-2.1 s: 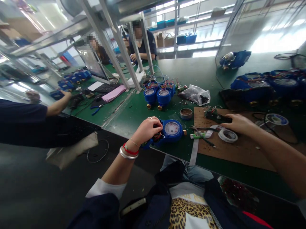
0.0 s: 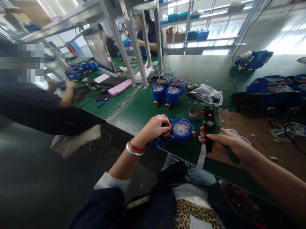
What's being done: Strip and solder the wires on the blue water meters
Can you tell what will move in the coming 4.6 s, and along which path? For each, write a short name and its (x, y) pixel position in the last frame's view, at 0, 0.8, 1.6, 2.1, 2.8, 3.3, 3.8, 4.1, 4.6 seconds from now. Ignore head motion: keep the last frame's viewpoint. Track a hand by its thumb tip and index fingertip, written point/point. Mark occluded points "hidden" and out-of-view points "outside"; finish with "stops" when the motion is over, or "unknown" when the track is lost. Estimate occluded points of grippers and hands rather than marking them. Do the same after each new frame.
green-handled wire stripper: (214, 130) (235, 125) stops
left hand: (170, 128)/(171, 130) (172, 127)/(173, 125) (175, 134)/(177, 134) (173, 133)/(175, 133) (173, 128)/(174, 132) (173, 126)/(172, 127) (169, 123)/(169, 126) stops
right hand: (207, 135)/(202, 131) (206, 130)/(206, 120) (184, 136)/(184, 123) (184, 136)/(183, 122) (173, 124)/(171, 121) (178, 125)/(179, 126) (213, 99)/(215, 99) (213, 102)/(214, 104) (211, 93)/(210, 96)

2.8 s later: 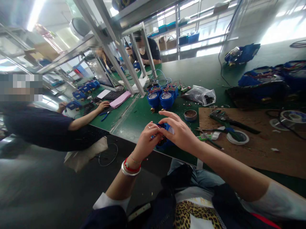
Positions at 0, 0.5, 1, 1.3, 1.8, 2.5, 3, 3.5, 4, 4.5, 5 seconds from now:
small black heat-shrink tube: hidden hidden hidden hidden (198, 96) (166, 120) (164, 123) (160, 128) (160, 127) hidden hidden
left hand: (163, 133)/(165, 136) (163, 130)/(162, 131) (159, 128)/(159, 131) (158, 128)/(159, 131) (160, 128)/(160, 131) (160, 129)/(160, 133) (160, 129)/(160, 133) (161, 130)/(158, 124) (159, 130)/(160, 130) stops
right hand: (160, 129)/(159, 127) (166, 129)/(167, 130) (204, 99)/(206, 98) (205, 101)/(207, 103) (197, 94)/(198, 97) (167, 123)/(167, 121) (166, 125)/(165, 123) (162, 128)/(161, 120) (162, 127)/(163, 127) (161, 126)/(162, 127) (187, 120)/(193, 106)

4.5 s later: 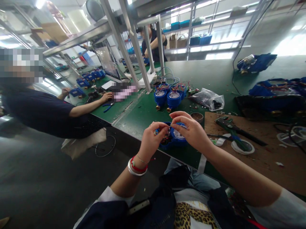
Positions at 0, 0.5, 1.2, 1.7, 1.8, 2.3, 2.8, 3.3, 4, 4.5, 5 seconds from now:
round tin of soldering flux: (197, 118) (196, 117) (177, 126) (181, 120) (189, 113) (195, 116) stops
black soldering iron: hidden hidden hidden hidden hidden hidden hidden hidden (271, 98) outside outside
left hand: (168, 129)/(169, 129) (167, 128)/(167, 130) (168, 129)/(168, 132) (166, 129)/(167, 131) (165, 128)/(166, 130) (167, 127)/(167, 129) (165, 130)/(166, 132) (165, 128)/(167, 128) (164, 128)/(165, 126) stops
right hand: (172, 125)/(172, 126) (193, 122)/(201, 109) (180, 133)/(176, 110) (181, 127)/(183, 105) (186, 121)/(194, 102) (183, 125)/(185, 114) (182, 129)/(183, 119) (182, 128)/(187, 116) (260, 95)/(267, 92) (299, 97)/(301, 95) outside

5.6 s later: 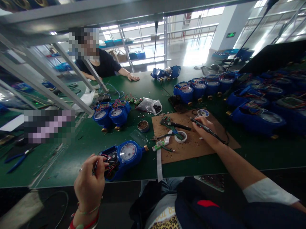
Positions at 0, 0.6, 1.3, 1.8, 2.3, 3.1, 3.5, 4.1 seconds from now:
black soldering iron: (207, 129) (207, 130) (177, 132) (148, 152) (145, 154) (144, 154) (144, 154) (148, 152)
left hand: (102, 161)/(101, 158) (102, 161)/(101, 158) (99, 163)/(100, 163) (99, 164)/(100, 165) (100, 167)/(100, 168) stops
right hand: (195, 124)/(196, 121) (195, 124)/(195, 121) (174, 132)/(173, 131) (138, 154)/(140, 150) (131, 159)/(134, 155) (130, 158)/(133, 156) (130, 158)/(133, 155) (135, 154)/(138, 151)

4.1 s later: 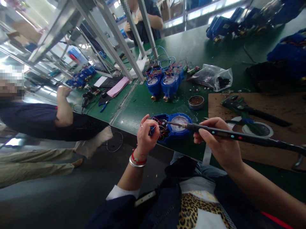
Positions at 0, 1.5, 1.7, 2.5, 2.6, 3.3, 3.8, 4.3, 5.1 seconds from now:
blue water meter with exposed wires: (173, 127) (169, 129) (171, 130) (170, 132) (168, 131) (166, 132) (166, 131) (167, 128) (172, 130)
left hand: (157, 127)/(158, 128) (155, 129)/(156, 130) (156, 128)/(157, 129) (149, 127)/(151, 120) (153, 127)/(154, 122) (152, 126)/(155, 128) (149, 125)/(152, 128) (149, 145)/(144, 138) (163, 128)/(165, 128)

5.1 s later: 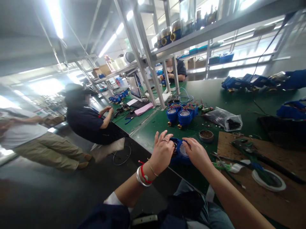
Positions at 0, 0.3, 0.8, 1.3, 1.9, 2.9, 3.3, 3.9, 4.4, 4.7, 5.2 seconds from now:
blue water meter with exposed wires: (180, 151) (177, 150) (176, 148) (177, 146) (181, 147) (176, 156) (177, 146) (180, 145) stops
green lighter: (222, 166) (222, 166) (222, 166) (222, 166) (217, 164) (187, 174) (193, 155) (186, 165) (183, 162) stops
left hand: (174, 146)/(175, 147) (165, 157)/(166, 149) (174, 162)/(177, 162) (170, 146)/(170, 141) (167, 143)/(167, 143) (164, 164)/(166, 165) (172, 160)/(174, 161) stops
right hand: (184, 142)/(182, 139) (185, 141)/(182, 140) (186, 144)/(186, 141) (185, 138)/(183, 135) (219, 167)/(214, 163) (181, 171)/(182, 166) (187, 155)/(188, 151) (186, 153)/(182, 166) (181, 154)/(180, 163) (180, 155)/(179, 162) (180, 154)/(179, 161)

